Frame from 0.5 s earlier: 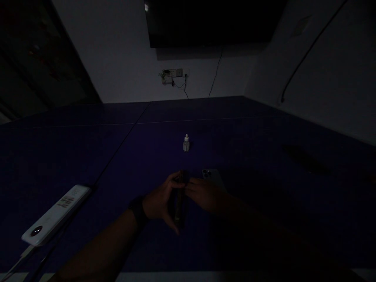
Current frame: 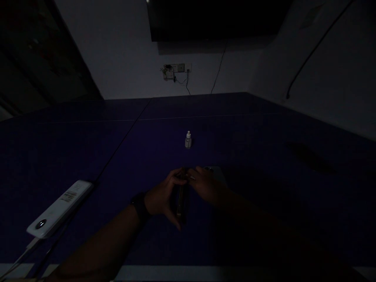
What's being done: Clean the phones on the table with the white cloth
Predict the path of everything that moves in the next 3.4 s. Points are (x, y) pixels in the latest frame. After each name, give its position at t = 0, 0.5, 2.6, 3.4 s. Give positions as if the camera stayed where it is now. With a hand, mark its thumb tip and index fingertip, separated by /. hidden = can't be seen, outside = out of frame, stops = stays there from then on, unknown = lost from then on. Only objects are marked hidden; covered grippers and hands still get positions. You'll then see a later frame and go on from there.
phone with black-and-white patterned case: (182, 197) (181, 197) (182, 199) (183, 184)
white cloth: (192, 178) hidden hidden (196, 198)
left hand: (177, 241)/(186, 183) (177, 241)/(186, 184) (177, 241)/(185, 184) (186, 209)/(184, 172)
right hand: (189, 181)/(185, 183) (187, 186)/(186, 188) (187, 189)/(184, 195) (185, 201)/(184, 203)

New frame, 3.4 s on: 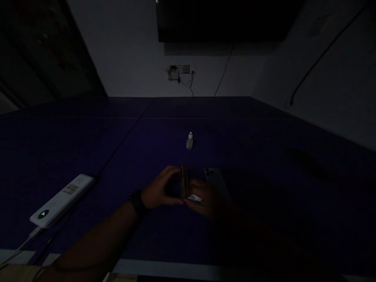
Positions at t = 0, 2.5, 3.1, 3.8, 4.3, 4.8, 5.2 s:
left hand: (185, 208)/(185, 172) (182, 208)/(181, 182) (182, 209)/(182, 181) (181, 209)/(182, 182) (182, 209)/(181, 182) (182, 211)/(181, 184) (187, 208)/(183, 182)
right hand: (185, 200)/(183, 202) (184, 191)/(181, 196) (184, 204)/(181, 209) (184, 202)/(181, 207) (184, 195)/(184, 200) (183, 195)/(181, 200) (186, 200)/(184, 204)

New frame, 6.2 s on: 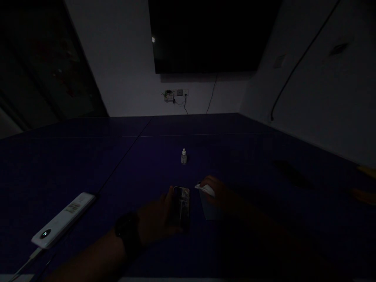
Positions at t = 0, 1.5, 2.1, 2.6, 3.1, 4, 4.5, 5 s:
white cloth: (206, 190) (188, 192) (186, 188) (185, 192) (187, 191) (189, 191) stops
left hand: (180, 231)/(173, 187) (180, 241)/(182, 184) (181, 241)/(183, 186) (182, 242)/(183, 186) (181, 242)/(183, 185) (179, 242)/(182, 185) (179, 243)/(182, 186) (180, 241)/(185, 192)
right hand: (205, 193)/(199, 189) (192, 199)/(184, 199) (192, 194)/(184, 193) (191, 196)/(183, 196) (191, 198)/(185, 199) (192, 201)/(185, 201) (194, 199)/(185, 197) (192, 196)/(185, 195)

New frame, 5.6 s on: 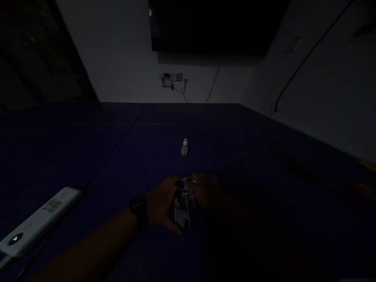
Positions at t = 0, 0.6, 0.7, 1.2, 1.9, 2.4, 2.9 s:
white cloth: (192, 182) (194, 190) (193, 186) (193, 181) (196, 189) (196, 191) (194, 192)
right hand: (193, 188)/(185, 184) (193, 193)/(183, 189) (192, 191)/(183, 187) (193, 188)/(185, 184) (196, 192)/(186, 188) (197, 196)/(185, 191) (197, 201)/(185, 195)

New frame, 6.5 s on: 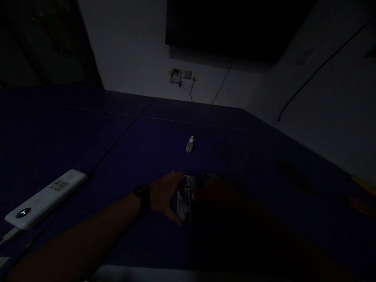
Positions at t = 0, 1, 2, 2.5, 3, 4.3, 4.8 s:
white cloth: (193, 193) (187, 200) (179, 208) (185, 208) (191, 208) (185, 207) (190, 208)
right hand: (202, 200)/(191, 200) (196, 205)/(184, 205) (188, 211)/(175, 207) unknown

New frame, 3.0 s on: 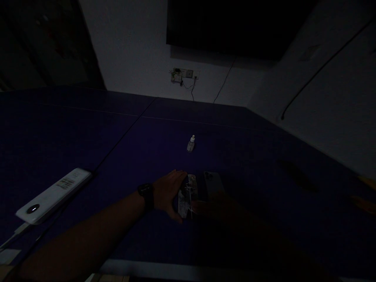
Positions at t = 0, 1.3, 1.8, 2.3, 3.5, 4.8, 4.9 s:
white cloth: (192, 206) (186, 205) (191, 206) (205, 209) (201, 199) (193, 190) (192, 189)
left hand: (181, 229)/(190, 175) (180, 229)/(189, 175) (181, 228)/(190, 177) (180, 229)/(190, 179) (179, 231)/(188, 186) stops
right hand: (204, 213)/(191, 210) (192, 219)/(177, 215) (197, 221)/(182, 215) (217, 223)/(195, 219) (208, 210)/(194, 209) unknown

